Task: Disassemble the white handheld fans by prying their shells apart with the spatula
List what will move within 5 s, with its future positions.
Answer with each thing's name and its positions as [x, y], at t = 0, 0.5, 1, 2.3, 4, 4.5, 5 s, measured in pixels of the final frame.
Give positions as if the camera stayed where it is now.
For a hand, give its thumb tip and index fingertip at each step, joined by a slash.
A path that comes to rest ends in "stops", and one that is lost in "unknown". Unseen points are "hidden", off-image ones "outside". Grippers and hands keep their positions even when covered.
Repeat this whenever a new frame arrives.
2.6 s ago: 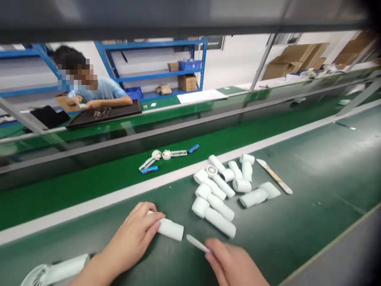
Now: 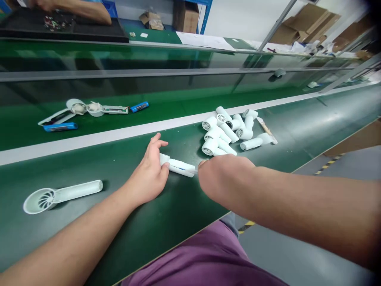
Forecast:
white plastic spatula: hidden hidden hidden [197, 164] [207, 171] [209, 168] [228, 156]
white handheld fan: [174, 165] [174, 166] [181, 168] [189, 155] [142, 63] stops
left hand: [166, 163]/[167, 145] [167, 160]/[169, 145] [172, 162]/[169, 142] [175, 165]/[172, 164] [137, 128]/[118, 117] unknown

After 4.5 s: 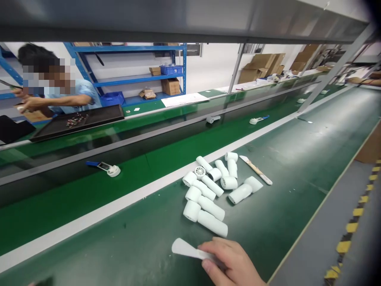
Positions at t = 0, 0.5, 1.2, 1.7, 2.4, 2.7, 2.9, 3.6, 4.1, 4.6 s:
white plastic spatula: [192, 251] [211, 228] [202, 254] [197, 256] [200, 258] [200, 254] [168, 249] [171, 247] [173, 245] hidden
white handheld fan: [205, 218] [205, 218] [165, 246] [161, 251] [162, 250] [159, 250] [155, 251] [143, 248] [148, 254] [155, 253]
right hand: [207, 261]/[198, 254] [223, 247]/[212, 244] [215, 262]/[220, 270] [208, 265]/[213, 269] [217, 268]/[217, 278] [236, 277]/[216, 264] [187, 272]/[187, 272] [197, 265]/[184, 259] [201, 258]/[190, 260] [195, 272]/[188, 252]

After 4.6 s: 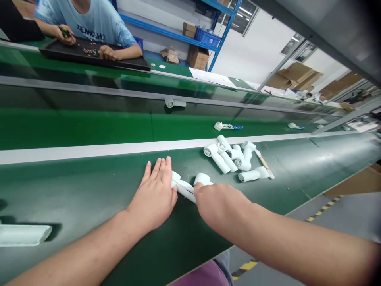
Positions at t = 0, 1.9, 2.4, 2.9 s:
white plastic spatula: hidden [183, 196] [195, 191] [208, 186]
white handheld fan: [182, 187] [115, 113] [94, 102] [68, 89]
white handheld fan: [175, 103] [175, 103] [131, 75] [182, 113]
left hand: [173, 184]/[171, 158] [104, 120]/[103, 121] [124, 91]/[119, 84] [147, 130]/[147, 121]
right hand: [207, 209]/[203, 196] [198, 200]/[192, 200] unknown

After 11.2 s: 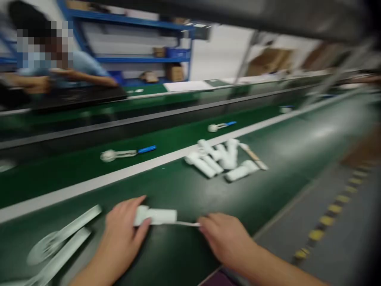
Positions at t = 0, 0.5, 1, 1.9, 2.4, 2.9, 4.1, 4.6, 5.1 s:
white plastic spatula: [188, 224] [184, 228] [189, 225] [186, 227] [181, 226] hidden [159, 214] hidden hidden
white handheld fan: hidden [148, 226] [151, 226] [151, 226] [151, 226] [150, 224] [146, 213] [146, 214] [144, 210]
right hand: [200, 230]/[197, 230] [199, 230]/[192, 228] [202, 226]/[198, 225] [200, 229]/[195, 225] [215, 236]/[192, 224] [193, 237]/[177, 227] [174, 233]/[174, 236] unknown

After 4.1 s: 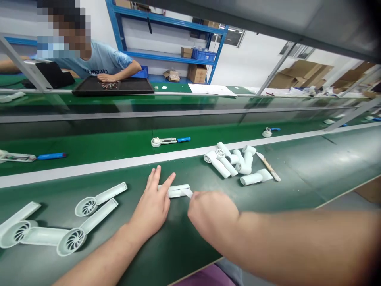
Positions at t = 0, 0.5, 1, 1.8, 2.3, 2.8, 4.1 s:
white plastic spatula: [188, 193] hidden hidden [180, 190] hidden hidden hidden
white handheld fan: [174, 191] [175, 192] [173, 189] [174, 202] [175, 200] hidden [174, 200]
left hand: [165, 195]/[174, 176] [164, 194]/[174, 177] [163, 193]/[174, 177] [160, 196]/[167, 176] [164, 193]/[173, 177] [170, 198]/[168, 176] [168, 208]/[172, 205]

